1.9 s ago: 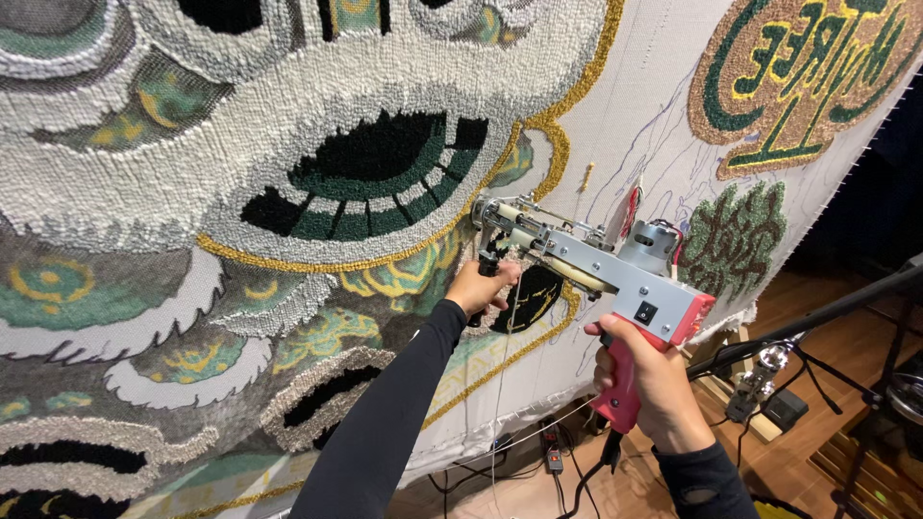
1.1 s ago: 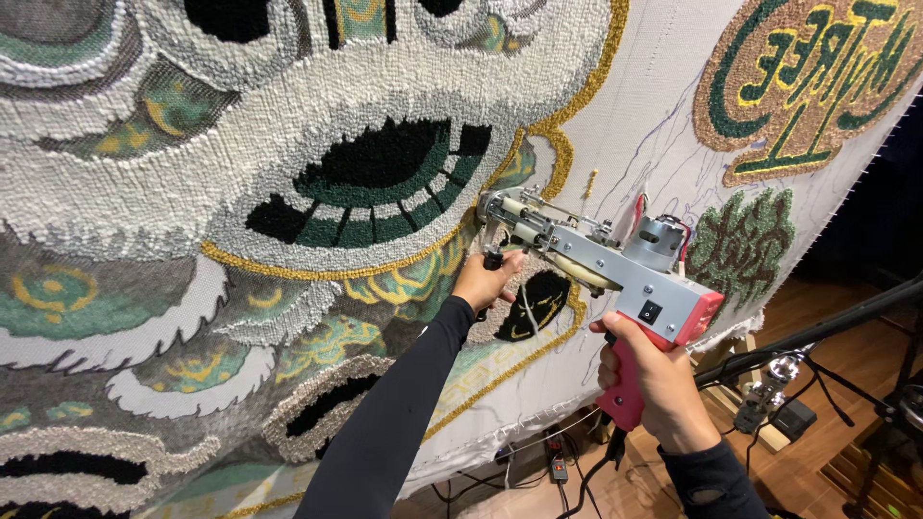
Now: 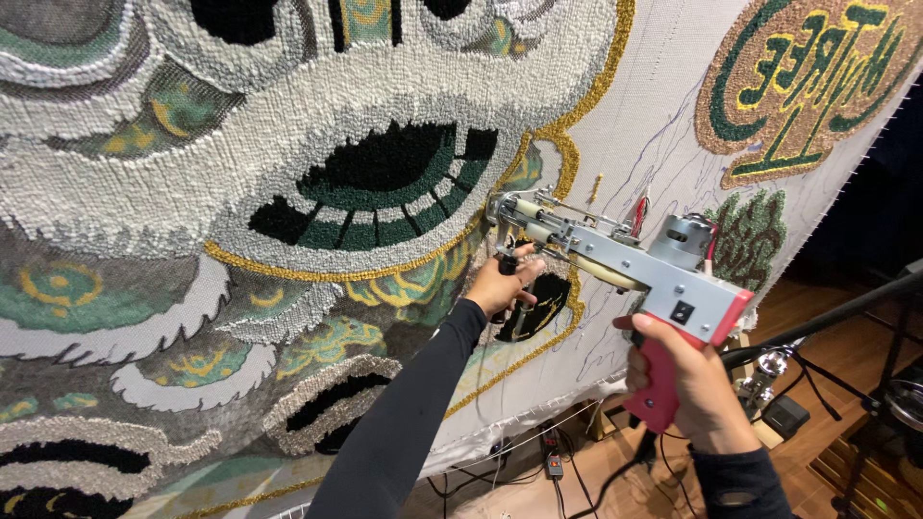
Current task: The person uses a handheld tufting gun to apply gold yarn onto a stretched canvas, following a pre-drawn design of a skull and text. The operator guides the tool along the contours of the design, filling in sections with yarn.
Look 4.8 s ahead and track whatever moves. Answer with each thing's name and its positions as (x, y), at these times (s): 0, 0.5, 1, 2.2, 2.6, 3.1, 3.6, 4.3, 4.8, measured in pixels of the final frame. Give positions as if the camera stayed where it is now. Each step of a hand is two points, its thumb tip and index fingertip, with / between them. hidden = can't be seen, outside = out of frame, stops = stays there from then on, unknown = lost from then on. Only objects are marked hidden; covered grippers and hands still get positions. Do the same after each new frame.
pink and silver tufting gun: (652, 278) (720, 301) (707, 313) (640, 284) (629, 281) (635, 270) (635, 272) (713, 302) (728, 317)
left hand: (541, 264)/(533, 247) (576, 290)/(577, 295) (568, 303)/(572, 303) (532, 278)/(527, 280) (525, 265)/(524, 271) (523, 257)/(526, 251) (525, 253)/(527, 250) (578, 282)/(579, 286) (583, 302)/(584, 303)
right hand: (642, 322)/(639, 332) (731, 356)/(723, 360) (717, 369)/(686, 371) (637, 330)/(627, 338) (621, 321)/(615, 337) (624, 311)/(616, 329) (623, 312)/(616, 330) (721, 358)/(708, 358) (738, 374)/(714, 377)

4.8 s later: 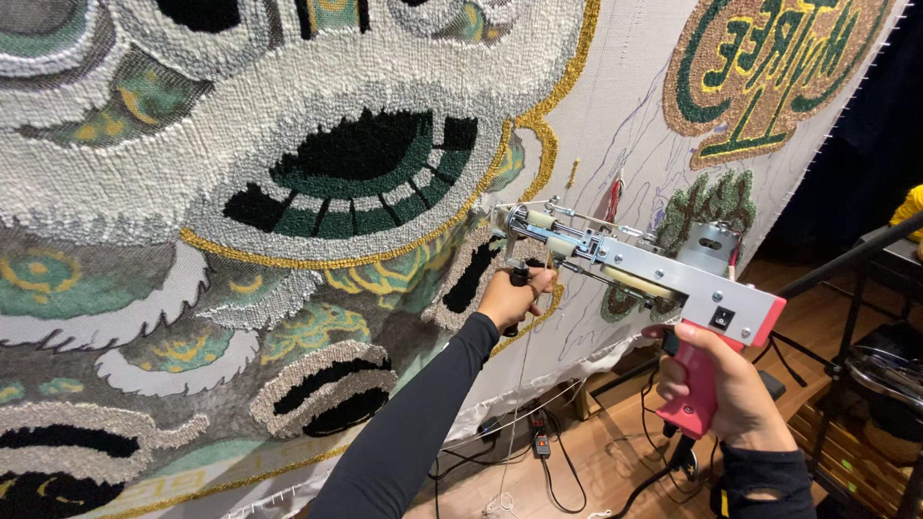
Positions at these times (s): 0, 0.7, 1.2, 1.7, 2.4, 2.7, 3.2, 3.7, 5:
pink and silver tufting gun: (678, 281) (655, 273) (647, 268) (627, 258) (599, 254) (600, 246) (603, 242) (661, 262) (655, 274)
left hand: (549, 276)/(552, 278) (535, 274)/(534, 276) (530, 270)/(533, 267) (517, 264)/(519, 266) (496, 252)/(505, 239) (497, 245)/(504, 234) (502, 239)/(507, 226) (538, 253)/(543, 255) (531, 285)/(534, 289)
right hand: (683, 330)/(664, 336) (653, 315)/(625, 323) (644, 309)/(622, 314) (621, 299)/(596, 309) (588, 290)/(584, 305) (586, 282)/(583, 297) (587, 278)/(582, 289) (663, 308)/(653, 312) (658, 316)/(647, 316)

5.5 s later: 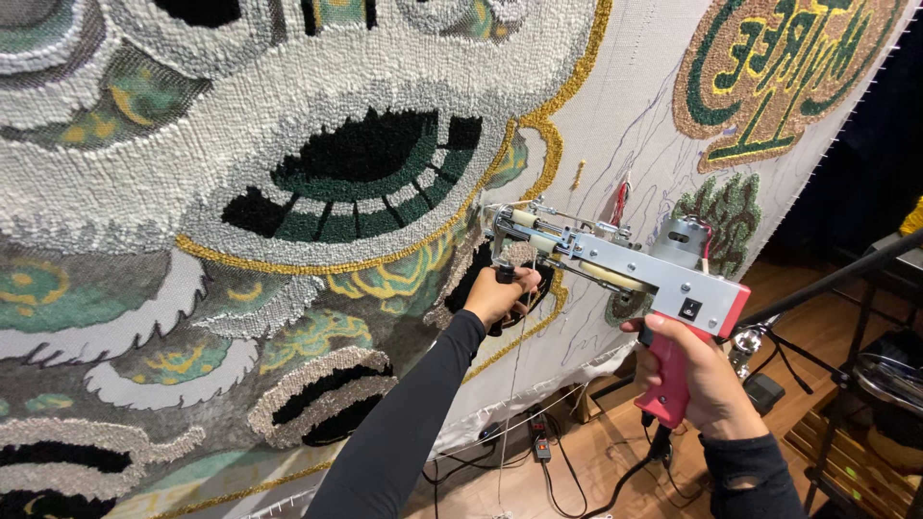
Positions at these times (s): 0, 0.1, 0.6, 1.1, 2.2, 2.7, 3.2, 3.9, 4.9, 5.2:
pink and silver tufting gun: (655, 275) (644, 271) (610, 264) (613, 258) (697, 278) (687, 293) (672, 287) (629, 271) (615, 260) (617, 253)
left hand: (536, 277)/(534, 277) (531, 271)/(529, 270) (514, 255)/(514, 256) (511, 246)/(511, 244) (564, 271)/(565, 273) (558, 293)/(558, 294) (545, 292)/(546, 294) (522, 273)/(517, 278) (515, 247)/(514, 244) (516, 242)/(516, 240)
right hand: (651, 320)/(627, 327) (639, 317)/(621, 324) (601, 307)/(599, 319) (603, 298)/(595, 309) (705, 326)/(694, 334) (693, 340)/(681, 346) (676, 333)/(662, 341) (626, 315)/(622, 316) (603, 295)/(595, 315) (605, 292)/(600, 310)

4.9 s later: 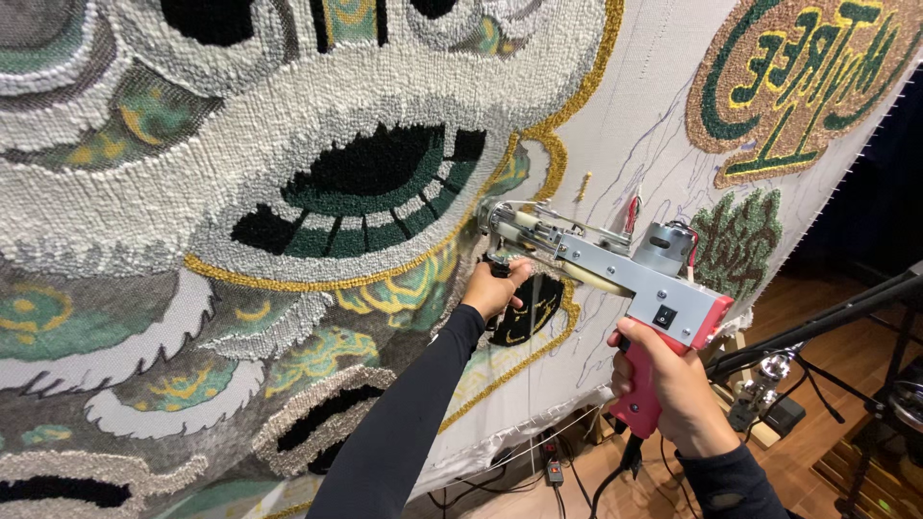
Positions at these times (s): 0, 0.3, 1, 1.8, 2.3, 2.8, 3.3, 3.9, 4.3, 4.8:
pink and silver tufting gun: (636, 283) (638, 275) (713, 297) (715, 323) (697, 311) (661, 293) (648, 294) (633, 290) (641, 284) (641, 280)
left hand: (529, 266)/(528, 261) (530, 261)/(530, 258) (581, 284)/(582, 284) (575, 315)/(578, 320) (564, 308)/(565, 313) (547, 290)/(546, 292) (539, 291)/(539, 295) (535, 278)/(532, 273) (534, 268)/(530, 254) (535, 261)/(531, 246)
right hand: (625, 323)/(617, 342) (628, 319)/(622, 337) (720, 351)/(714, 357) (725, 384)/(696, 384) (699, 361)/(664, 366) (659, 346)/(637, 350) (646, 342)/(626, 349) (628, 337)/(627, 350) (630, 329)/(617, 342) (631, 323)/(624, 338)

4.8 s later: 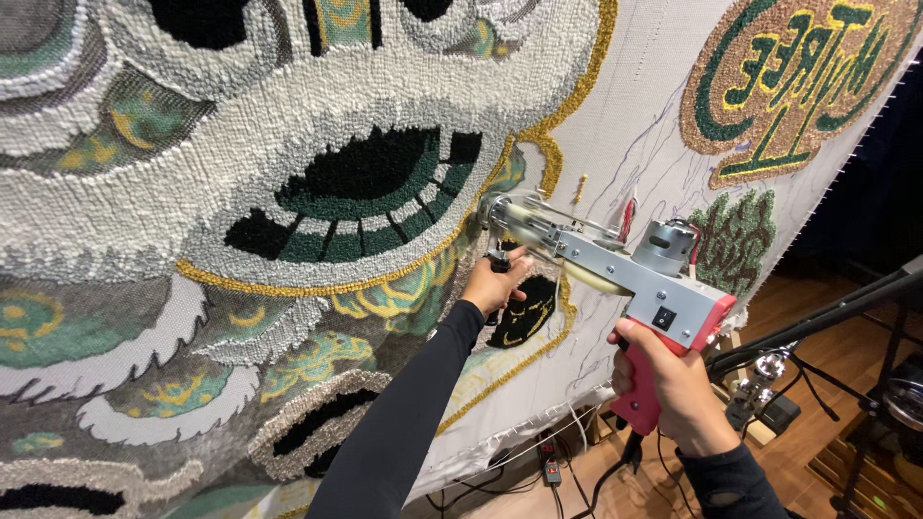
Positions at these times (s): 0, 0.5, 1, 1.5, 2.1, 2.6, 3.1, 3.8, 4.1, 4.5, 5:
pink and silver tufting gun: (635, 281) (686, 304) (723, 328) (702, 323) (675, 308) (639, 300) (635, 298) (633, 292) (620, 295) (620, 290) (629, 284)
left hand: (529, 263)/(526, 248) (563, 285)/(565, 280) (577, 310)/(580, 308) (564, 319)/(564, 324) (544, 312)/(544, 317) (534, 288)/(534, 291) (531, 292)/(530, 298) (527, 277)/(523, 283) (526, 275)/(525, 279) (521, 267)/(523, 269) (530, 260)/(529, 263)
right hand: (625, 325)/(618, 339) (688, 360)/(667, 361) (730, 388)/(702, 388) (708, 378)/(675, 383) (678, 361)/(658, 364) (635, 350)/(618, 361) (629, 346)/(612, 356) (624, 339)/(609, 351) (612, 346)/(609, 357) (612, 339)/(611, 350) (620, 332)/(613, 342)

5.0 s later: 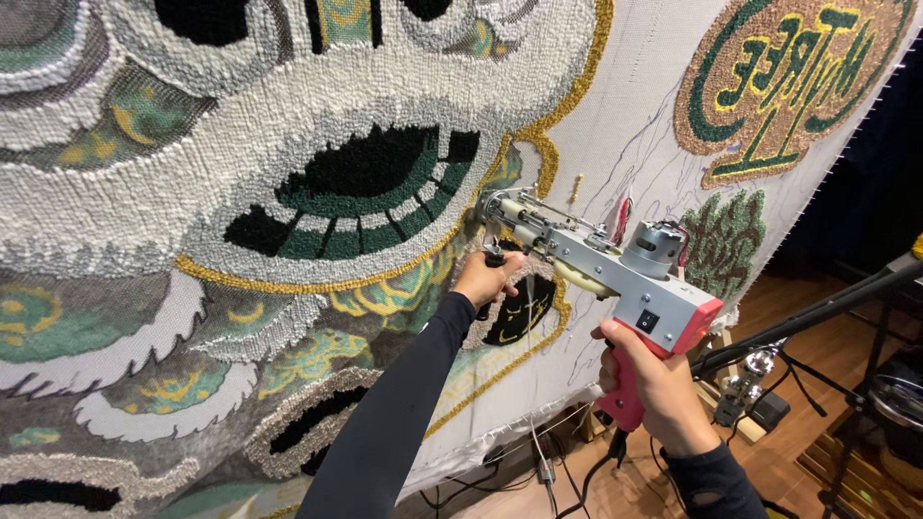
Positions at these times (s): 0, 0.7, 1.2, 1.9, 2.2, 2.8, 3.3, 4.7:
pink and silver tufting gun: (619, 281) (719, 313) (706, 325) (677, 302) (656, 294) (632, 285) (620, 285) (702, 296)
left hand: (522, 258)/(521, 261) (577, 290)/(580, 294) (567, 309)/(574, 310) (549, 303)/(550, 307) (539, 294)/(539, 300) (531, 283)/(530, 286) (519, 269)/(522, 270) (560, 290)/(565, 297)
right hand: (609, 327)/(602, 337) (732, 371)/(721, 374) (715, 382)/(695, 381) (680, 353)/(674, 353) (657, 342)/(652, 348) (628, 330)/(615, 339) (612, 329)/(608, 344) (708, 346)/(702, 350)

